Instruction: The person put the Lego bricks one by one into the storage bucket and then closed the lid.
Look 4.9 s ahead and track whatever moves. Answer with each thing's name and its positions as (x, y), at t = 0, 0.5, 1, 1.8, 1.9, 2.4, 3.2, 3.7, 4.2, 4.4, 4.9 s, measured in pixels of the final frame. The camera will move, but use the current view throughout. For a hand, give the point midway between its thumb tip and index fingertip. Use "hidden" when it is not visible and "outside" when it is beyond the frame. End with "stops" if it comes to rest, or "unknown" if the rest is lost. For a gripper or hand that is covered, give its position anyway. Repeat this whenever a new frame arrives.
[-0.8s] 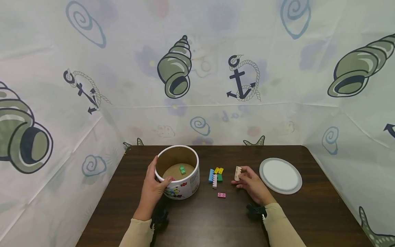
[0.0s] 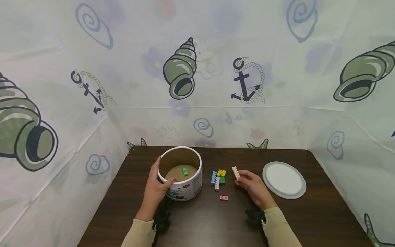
long cream Lego brick: (236, 174) (221, 156) (195, 148) (174, 177) stops
right hand: (232, 174) (218, 158) (193, 150) (183, 151) (183, 152) (186, 155) (209, 163) (222, 169) (222, 176) (221, 177) (218, 180)

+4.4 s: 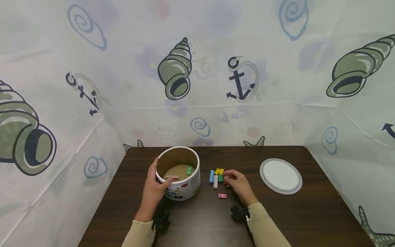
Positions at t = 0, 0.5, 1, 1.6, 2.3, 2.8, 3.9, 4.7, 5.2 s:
dark green Lego brick: (220, 178) (220, 178) (221, 179) (226, 174) (231, 172) (229, 165) (190, 151) (171, 169) (171, 169)
right hand: (218, 176) (216, 179) (216, 179) (221, 173) (226, 168) (224, 161) (187, 148) (183, 152) (193, 154)

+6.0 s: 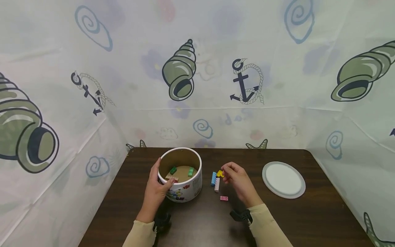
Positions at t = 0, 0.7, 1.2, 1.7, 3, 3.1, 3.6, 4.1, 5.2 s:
small bright pink Lego brick: (224, 198) (224, 198) (224, 198) (223, 198) (227, 191) (226, 190) (228, 192) (227, 191) (227, 182)
right hand: (218, 168) (223, 183) (219, 190) (217, 194) (219, 190) (219, 190) (222, 188) (221, 187) (220, 180)

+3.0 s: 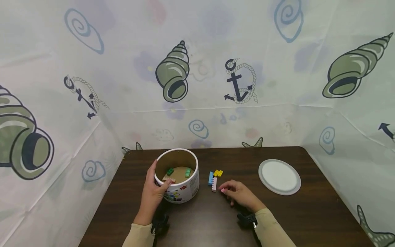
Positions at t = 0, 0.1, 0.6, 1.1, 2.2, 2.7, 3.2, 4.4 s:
small bright pink Lego brick: (223, 190) (223, 189) (225, 191) (224, 190) (223, 181) (219, 165) (196, 156) (177, 182)
right hand: (216, 190) (216, 189) (219, 187) (218, 186) (217, 180) (213, 164) (191, 155) (182, 157)

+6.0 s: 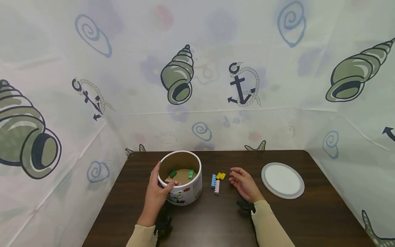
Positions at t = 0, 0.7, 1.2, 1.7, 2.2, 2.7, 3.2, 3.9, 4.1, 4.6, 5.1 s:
small yellow Lego brick: (223, 176) (222, 177) (222, 177) (223, 179) (224, 174) (226, 170) (224, 160) (195, 149) (188, 152) (185, 157) hidden
right hand: (226, 170) (216, 176) (216, 179) (217, 180) (219, 176) (222, 171) (220, 161) (191, 150) (185, 153) stops

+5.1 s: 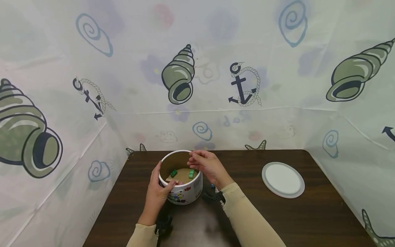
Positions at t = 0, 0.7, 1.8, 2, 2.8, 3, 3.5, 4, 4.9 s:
small yellow Lego brick: (219, 176) (219, 176) (219, 176) (219, 177) (220, 177) (220, 178) (224, 170) (224, 159) (193, 154)
right hand: (186, 155) (206, 158) (218, 173) (216, 172) (214, 178) (215, 178) (219, 171) (220, 158) (190, 153)

